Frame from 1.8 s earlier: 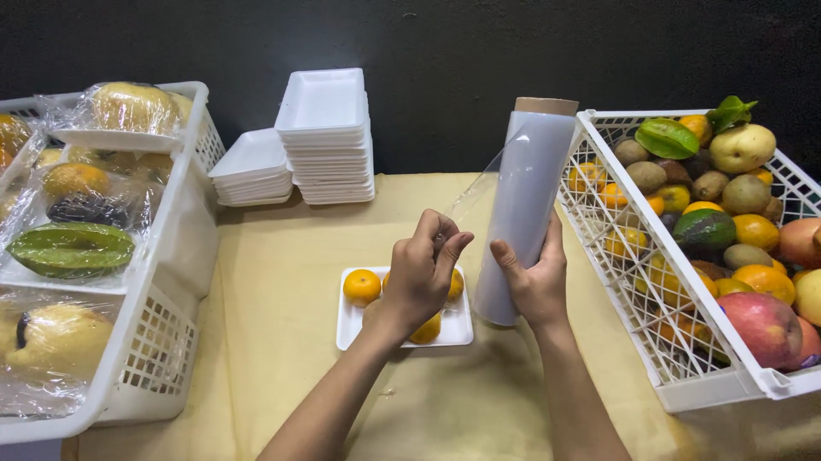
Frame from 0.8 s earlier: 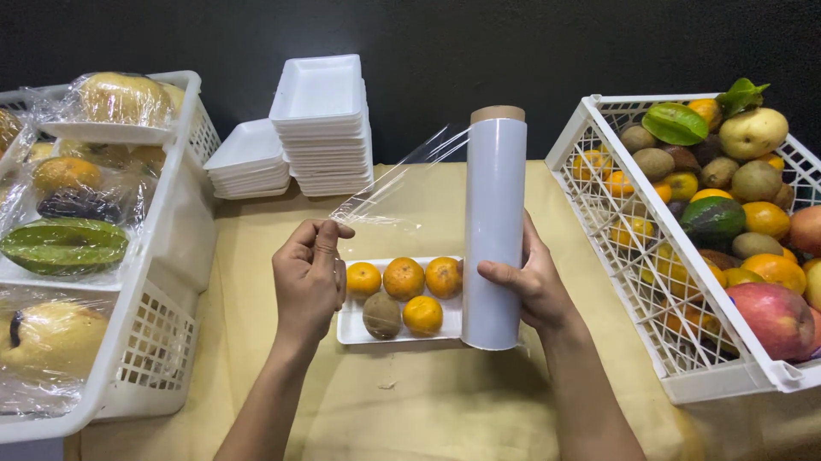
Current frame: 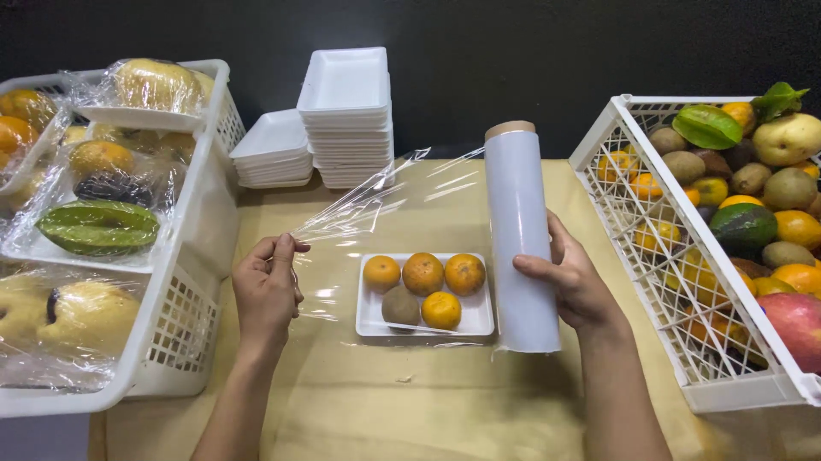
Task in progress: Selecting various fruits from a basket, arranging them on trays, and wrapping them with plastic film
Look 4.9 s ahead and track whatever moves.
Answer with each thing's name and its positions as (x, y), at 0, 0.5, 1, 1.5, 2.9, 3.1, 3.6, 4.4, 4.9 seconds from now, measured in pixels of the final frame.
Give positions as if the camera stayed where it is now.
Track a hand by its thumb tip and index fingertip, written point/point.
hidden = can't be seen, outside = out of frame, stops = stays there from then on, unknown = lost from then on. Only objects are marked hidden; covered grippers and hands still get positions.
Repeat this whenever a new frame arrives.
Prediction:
roll of plastic cling film: (521, 237) (542, 273) (542, 275) (538, 278) stops
white foam tray with oranges and a kiwi: (425, 295) (425, 295) (425, 295) (425, 295) (425, 295) (425, 295) (423, 295) (438, 275) (443, 275)
left hand: (283, 238)/(303, 249) (279, 256)/(298, 265) (276, 265)/(293, 272) (299, 292)/(297, 271) (398, 290)/(354, 266) (397, 289)/(356, 270) (400, 292)/(357, 266) (428, 276)/(406, 259) (433, 287)/(410, 272)
right hand: (513, 260)/(521, 204) (526, 273)/(562, 219) (531, 259)/(547, 228) (523, 265)/(535, 231) (464, 280)/(489, 251) (449, 287)/(480, 256) (462, 294)/(482, 257) (492, 283)/(509, 245) (504, 279)/(525, 234)

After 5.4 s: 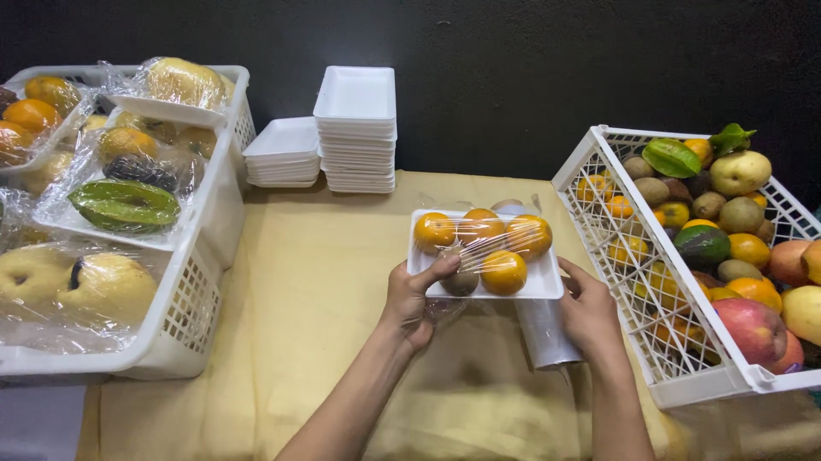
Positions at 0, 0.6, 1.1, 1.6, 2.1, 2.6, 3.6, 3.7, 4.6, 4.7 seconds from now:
roll of plastic cling film: (539, 301) (510, 289) (470, 285) (451, 287) (429, 300) (420, 309) (426, 307) (425, 308) (360, 265) (355, 264)
white foam tray with oranges and a kiwi: (484, 254) (468, 221) (445, 203) (442, 196) (450, 194) (453, 206) (450, 217) (446, 217) (496, 254) (492, 265)
left hand: (463, 259)/(448, 254) (432, 227)/(425, 220) (404, 212)/(402, 202) (399, 209)/(398, 198) (401, 208)/(402, 194) (413, 224)/(420, 203) (382, 246)/(396, 248) (407, 253)/(407, 251) (362, 259)/(339, 231) (362, 257)/(334, 230)
right hand: (552, 277)/(555, 259) (522, 268)/(516, 261) (487, 272)/(489, 244) (466, 283)/(469, 258) (459, 290)/(450, 270) (578, 154)/(485, 176) (502, 204)/(478, 194) (499, 207)/(475, 195) (542, 248)/(528, 230) (532, 250)/(517, 246)

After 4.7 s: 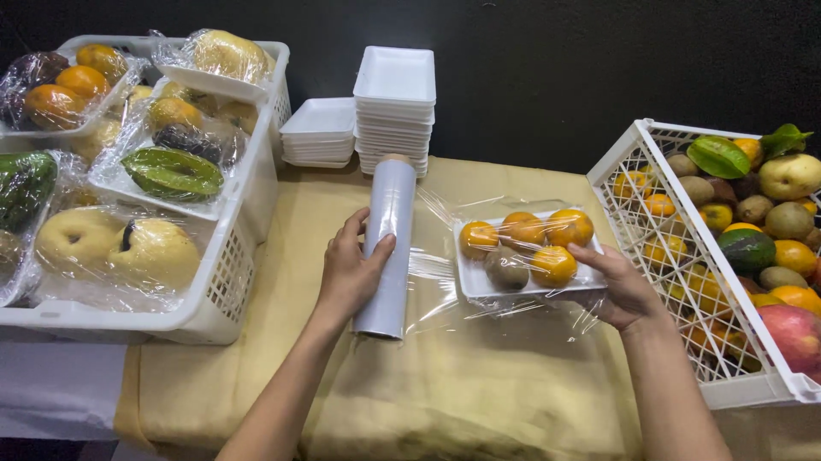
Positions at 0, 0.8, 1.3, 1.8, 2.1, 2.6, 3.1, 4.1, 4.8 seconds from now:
roll of plastic cling film: (386, 246) (405, 179) (425, 206) (452, 215) (487, 223) (542, 261) (544, 262) stops
white foam tray with oranges and a kiwi: (529, 254) (454, 259) (432, 269) stops
left hand: (394, 239)/(366, 211) (381, 160)/(391, 152) (403, 187)/(407, 178) (418, 220)/(421, 197) (435, 251)/(434, 216) (445, 268)/(442, 235) (447, 269)/(437, 230) (512, 342)/(513, 342) (505, 335)/(506, 336)
right hand: (568, 242)/(550, 238) (477, 264)/(489, 228) (458, 273)/(487, 242) (447, 198)/(451, 211) (476, 206)/(484, 213) (518, 249)/(558, 223) (538, 239)/(557, 216) (544, 238)/(561, 215) (540, 237)/(564, 206)

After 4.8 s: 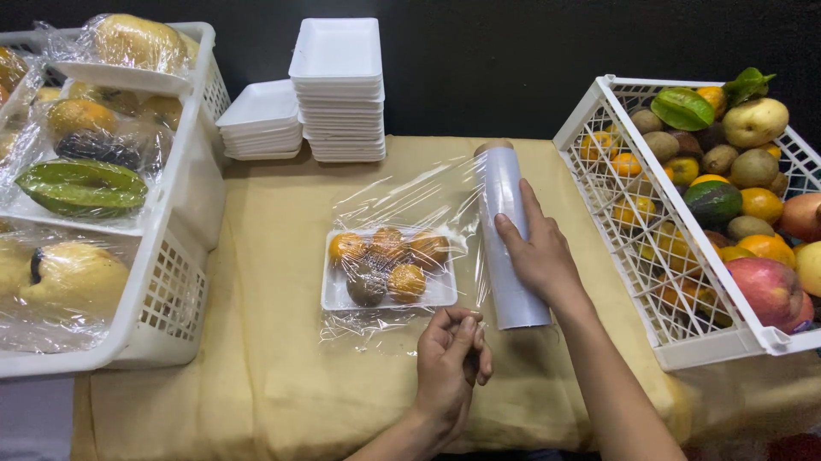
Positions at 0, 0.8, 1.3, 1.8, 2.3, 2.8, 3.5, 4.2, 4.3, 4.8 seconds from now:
roll of plastic cling film: (512, 234) (522, 252) (536, 250) stops
left hand: (474, 320)/(475, 321) (463, 261)/(459, 219) (467, 259)/(460, 216) (492, 248)/(495, 212) (491, 246)/(522, 247) (483, 239)/(508, 231) (521, 272)/(522, 261) (537, 315)/(525, 307) (526, 314)/(527, 316) (500, 370)/(516, 364)
right hand: (501, 214)/(526, 178) (511, 238)/(518, 209) (527, 248)/(526, 224) (542, 250)/(529, 221) (548, 246)/(540, 211) (542, 256)/(519, 261) (537, 249)/(551, 217) (532, 247)/(547, 216) (534, 248)/(548, 218) (538, 247)/(553, 212)

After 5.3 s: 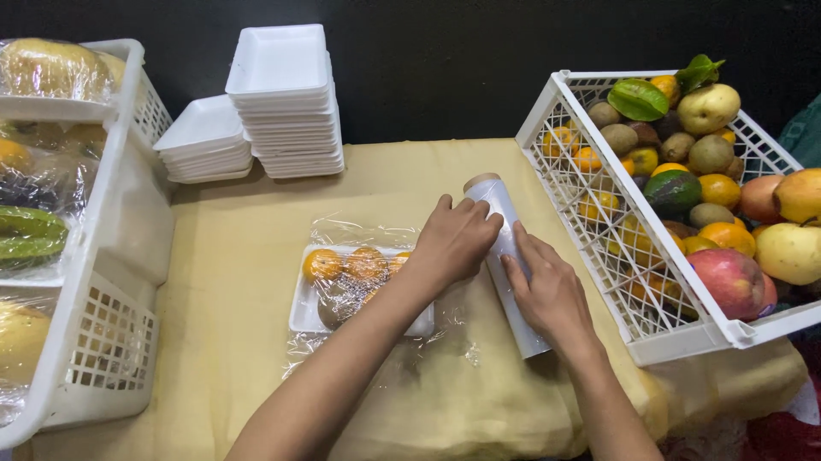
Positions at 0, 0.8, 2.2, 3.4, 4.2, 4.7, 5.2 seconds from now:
roll of plastic cling film: (508, 264) (510, 264) (509, 266) (584, 263) stops
white foam tray with oranges and a kiwi: (359, 289) (359, 289) (377, 276) (379, 271) stops
left hand: (478, 247)/(485, 228) (454, 203)/(463, 203) (391, 181)/(382, 176) (418, 199)/(417, 202) (418, 200)/(418, 204) (418, 195)/(415, 202) (414, 187)/(411, 198)
right hand: (504, 256)/(514, 224) (504, 257)/(514, 224) (509, 268)/(518, 229) (464, 229)/(461, 234) (469, 242)/(477, 227) (468, 251)/(479, 232) (481, 248)/(477, 251)

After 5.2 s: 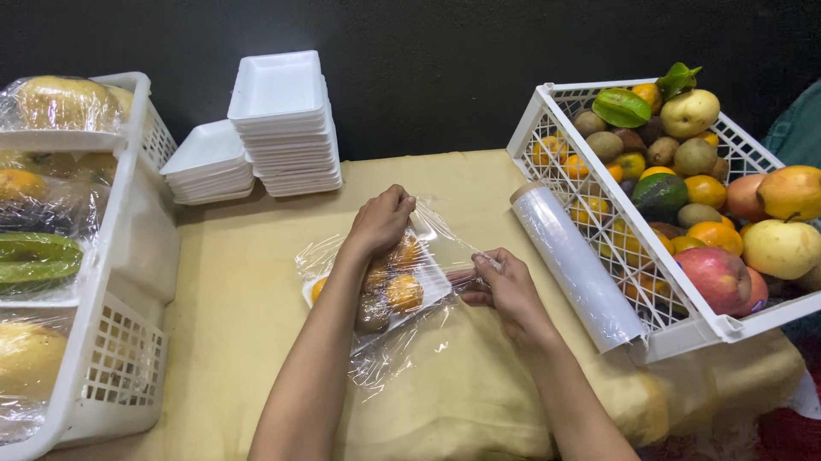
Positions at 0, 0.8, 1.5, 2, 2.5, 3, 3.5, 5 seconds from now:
white foam tray with oranges and a kiwi: (382, 282) (380, 291) (380, 291) (379, 300) (390, 309) (396, 312) (399, 315) (399, 245)
left hand: (409, 200)/(408, 211) (408, 195)/(410, 204) (413, 209)/(416, 211) (366, 227)/(362, 232) (336, 254)/(337, 254) (351, 265)/(354, 261) (345, 280)/(367, 279) (379, 277)/(364, 268)
right hand: (476, 257)/(473, 259) (439, 288)/(442, 269) (390, 278)/(415, 223) (414, 292)/(439, 223) (425, 253)/(438, 223) (438, 250)/(437, 240) (449, 261)/(433, 241) (419, 247)/(428, 241)

